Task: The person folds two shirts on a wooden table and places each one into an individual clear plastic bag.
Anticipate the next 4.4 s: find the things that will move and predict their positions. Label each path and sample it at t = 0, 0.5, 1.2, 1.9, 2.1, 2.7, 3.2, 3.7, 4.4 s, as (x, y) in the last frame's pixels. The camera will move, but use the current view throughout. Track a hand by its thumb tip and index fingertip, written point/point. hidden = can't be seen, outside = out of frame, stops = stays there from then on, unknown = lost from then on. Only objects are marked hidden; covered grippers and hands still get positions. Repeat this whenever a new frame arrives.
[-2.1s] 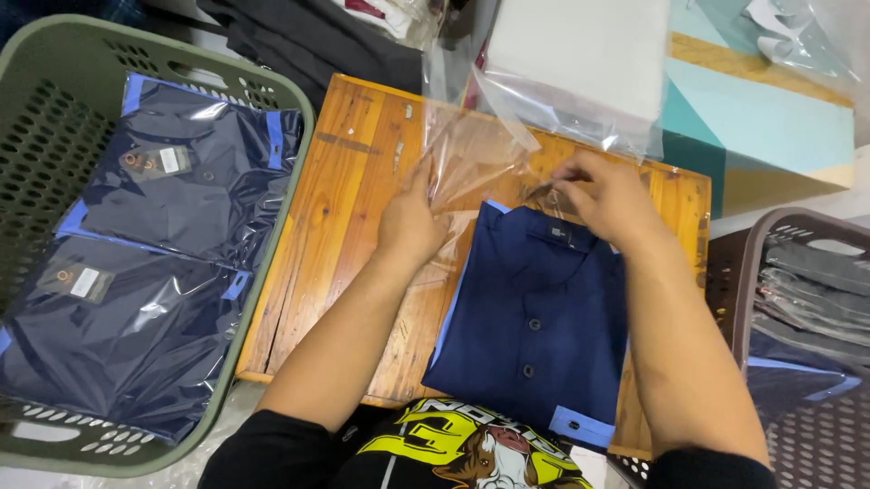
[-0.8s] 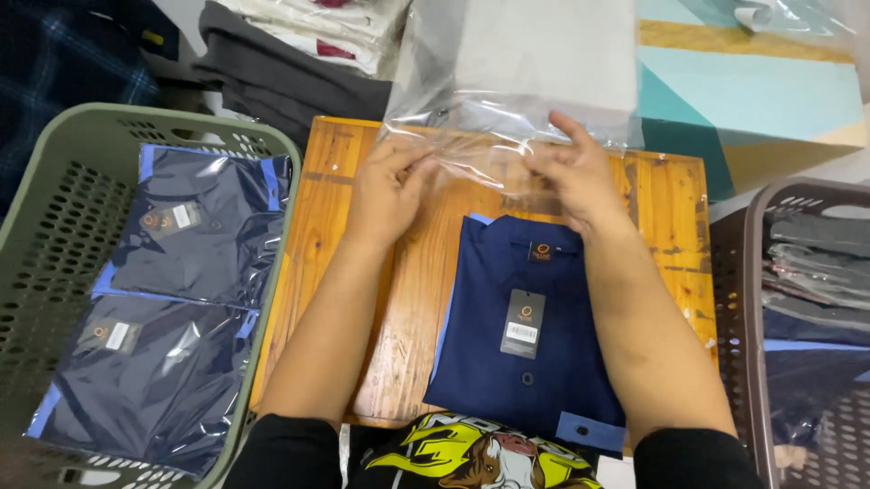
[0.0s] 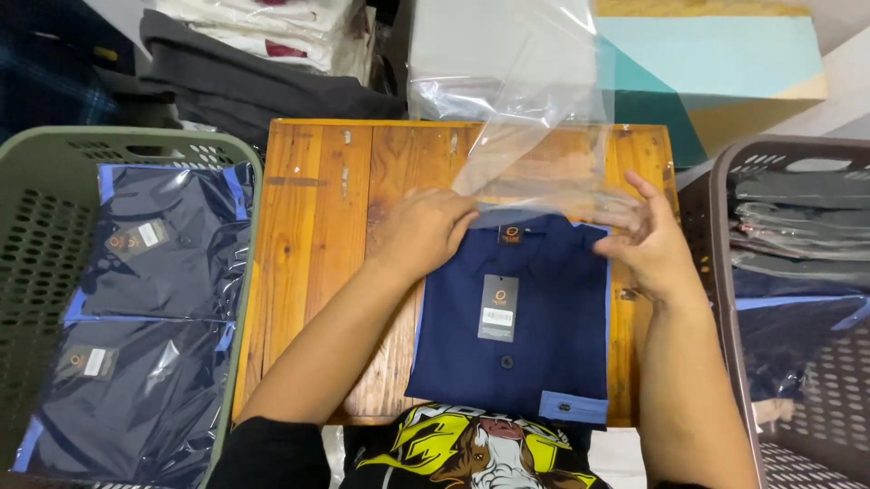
navy and light blue folded shirt: (514, 318) (514, 318) (514, 311) (493, 287) (501, 277) (513, 294) (520, 314) (533, 345) (541, 336)
clear plastic bag: (537, 122) (551, 115) (525, 144) (508, 111) (501, 103) (501, 121) (497, 134) (513, 176) (516, 164)
left hand: (473, 215)/(478, 211) (473, 195)/(477, 191) (454, 229)/(437, 204) (438, 195)/(418, 173) (439, 209)/(422, 184) (471, 201)/(456, 184) (445, 195)/(428, 196) (469, 244)/(469, 244) (479, 251)/(474, 247)
right hand: (595, 236)/(634, 171) (612, 218)/(662, 198) (577, 248)/(610, 236) (568, 232)/(553, 210) (575, 204)/(562, 188) (445, 255)/(492, 214) (499, 279)/(497, 263) (519, 320)/(522, 313) (540, 292)/(539, 281)

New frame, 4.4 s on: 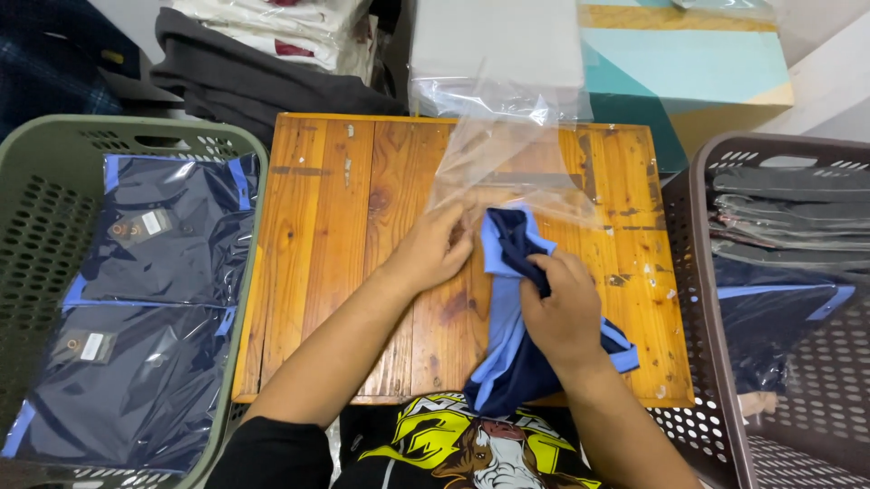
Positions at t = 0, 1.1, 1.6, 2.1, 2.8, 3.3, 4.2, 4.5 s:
navy and light blue folded shirt: (533, 315) (535, 325) (535, 322) (534, 319) (528, 327) (526, 315) (485, 277) (485, 278)
clear plastic bag: (510, 149) (501, 182) (484, 187) (470, 175) (486, 161) (490, 149) (475, 149) (479, 150)
left hand: (475, 232)/(470, 228) (437, 213)/(426, 180) (386, 172)/(397, 184) (440, 223)/(420, 191) (479, 222)/(484, 213) (473, 212)/(487, 210) (456, 225)/(481, 197) (480, 251)/(479, 197)
right hand: (532, 270)/(531, 259) (514, 299)/(509, 243) (516, 295)/(512, 240) (522, 289)/(518, 236) (521, 312)/(545, 241) (514, 274)/(536, 216) (512, 248)/(505, 215) (527, 237)/(567, 229)

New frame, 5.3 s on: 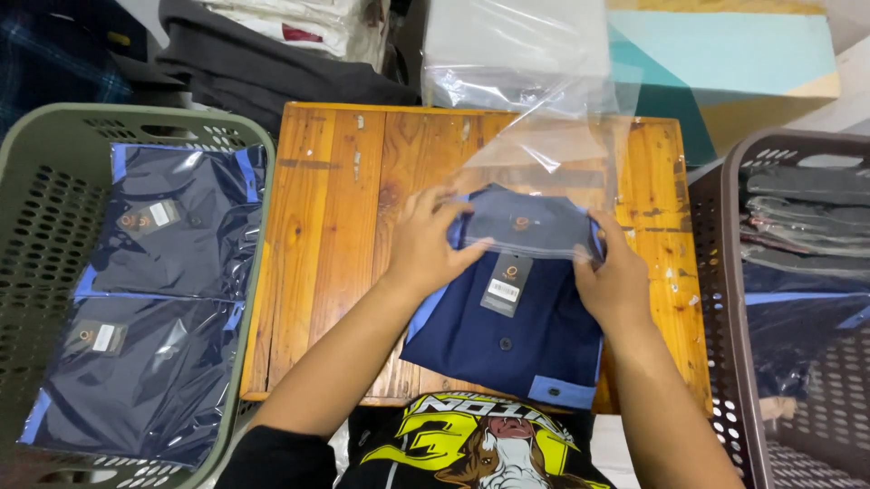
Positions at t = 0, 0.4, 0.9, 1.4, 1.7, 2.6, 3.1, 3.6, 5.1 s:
navy and light blue folded shirt: (508, 295) (511, 293) (510, 293) (510, 290) (511, 294) (506, 315) (501, 326) (496, 241) (492, 250)
clear plastic bag: (537, 170) (543, 170) (540, 172) (542, 186) (552, 191) (528, 258) (504, 295) (496, 224) (494, 227)
left hand: (484, 237)/(470, 212) (453, 214)/(453, 191) (456, 220)/(448, 174) (484, 227)/(448, 208) (477, 223)/(459, 192) (462, 290)/(445, 262) (435, 381)/(425, 327) (439, 329)/(390, 257) (469, 294)/(462, 279)
right hand: (580, 244)/(591, 206) (589, 243)/(606, 225) (589, 202)/(615, 203) (594, 227)/(606, 201) (572, 236)/(594, 245) (573, 312)/(583, 296) (565, 385)/(576, 346) (595, 327)/(617, 281) (491, 331)/(490, 295)

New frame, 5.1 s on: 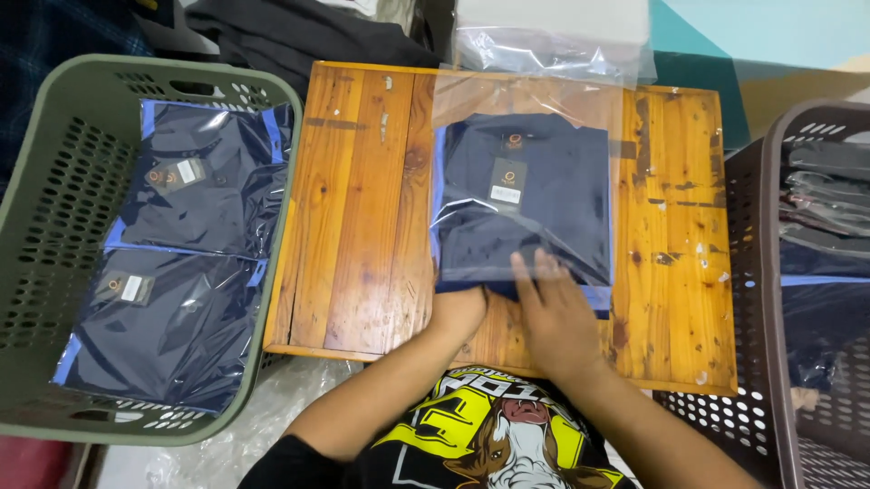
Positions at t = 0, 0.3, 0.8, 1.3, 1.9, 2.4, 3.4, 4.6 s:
navy and light blue folded shirt: (521, 213) (522, 209) (521, 188) (520, 163) (517, 169) (519, 175) (563, 263) (501, 268)
clear plastic bag: (523, 190) (523, 190) (518, 182) (515, 174) (515, 191) (518, 196) (562, 254) (501, 246)
left hand: (494, 258)/(488, 243) (489, 268)/(498, 256) (489, 273)/(495, 248) (470, 274)/(429, 235) (423, 305)/(438, 299) (451, 242)/(429, 196) (458, 267)/(470, 246) (425, 122)/(425, 110)
right hand: (515, 295)/(517, 258) (514, 308)/(496, 251) (528, 295)/(505, 251) (529, 263)/(515, 228) (585, 315)/(576, 305) (469, 323)/(507, 246) (602, 193)/(605, 139) (457, 110)/(453, 91)

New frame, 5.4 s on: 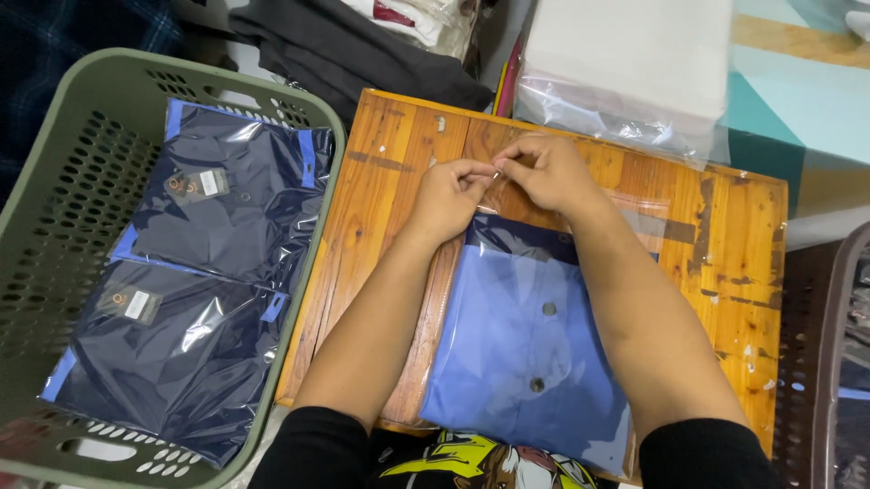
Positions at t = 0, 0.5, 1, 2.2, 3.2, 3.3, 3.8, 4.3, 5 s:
clear plastic bag: (540, 323) (541, 322) (541, 322) (559, 323) (551, 319) (548, 318) (554, 320) (556, 332) (558, 334)
left hand: (487, 181)/(497, 168) (486, 176)/(494, 161) (480, 178)/(491, 160) (489, 203)/(475, 184) (473, 191)/(474, 183) (471, 190)/(472, 183) (482, 194)/(483, 186) (487, 209)/(496, 196) (478, 213)/(485, 201)
right hand: (500, 162)/(497, 161) (491, 168)/(502, 163) (525, 148)/(529, 151) (740, 179)/(799, 133) (673, 243)/(669, 235) (670, 241)/(668, 231) (672, 248)/(674, 237) (661, 259)/(671, 240) (668, 273)/(669, 260)

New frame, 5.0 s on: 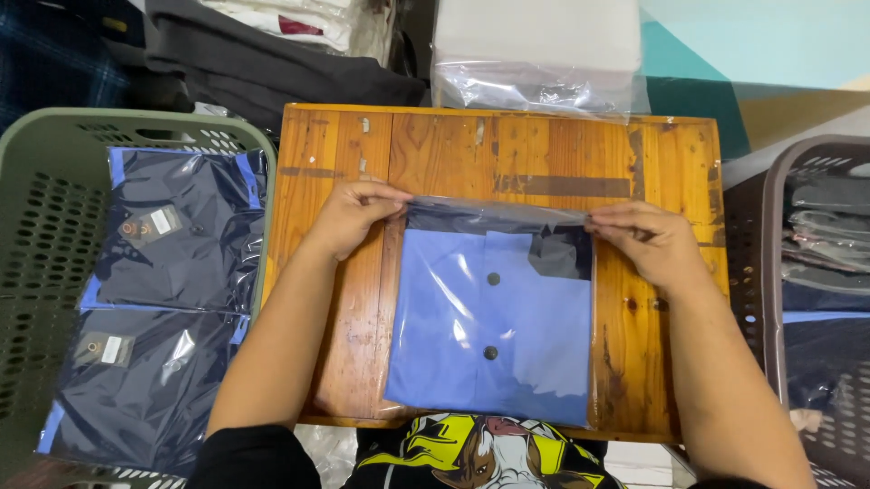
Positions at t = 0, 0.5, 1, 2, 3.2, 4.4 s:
navy and light blue folded shirt: (493, 311) (493, 309) (495, 309) (492, 313) (480, 321) (369, 271)
clear plastic bag: (493, 310) (493, 310) (495, 309) (492, 313) (480, 321) (369, 271)
left hand: (402, 206)/(407, 194) (395, 197)/(410, 204) (403, 230)/(410, 202) (395, 234)/(410, 188) (375, 415)/(399, 328) (302, 307)/(271, 276)
right hand: (595, 231)/(593, 219) (619, 231)/(598, 222) (602, 238)/(598, 219) (604, 247)/(623, 206) (584, 357)/(565, 330) (421, 199)/(429, 173)

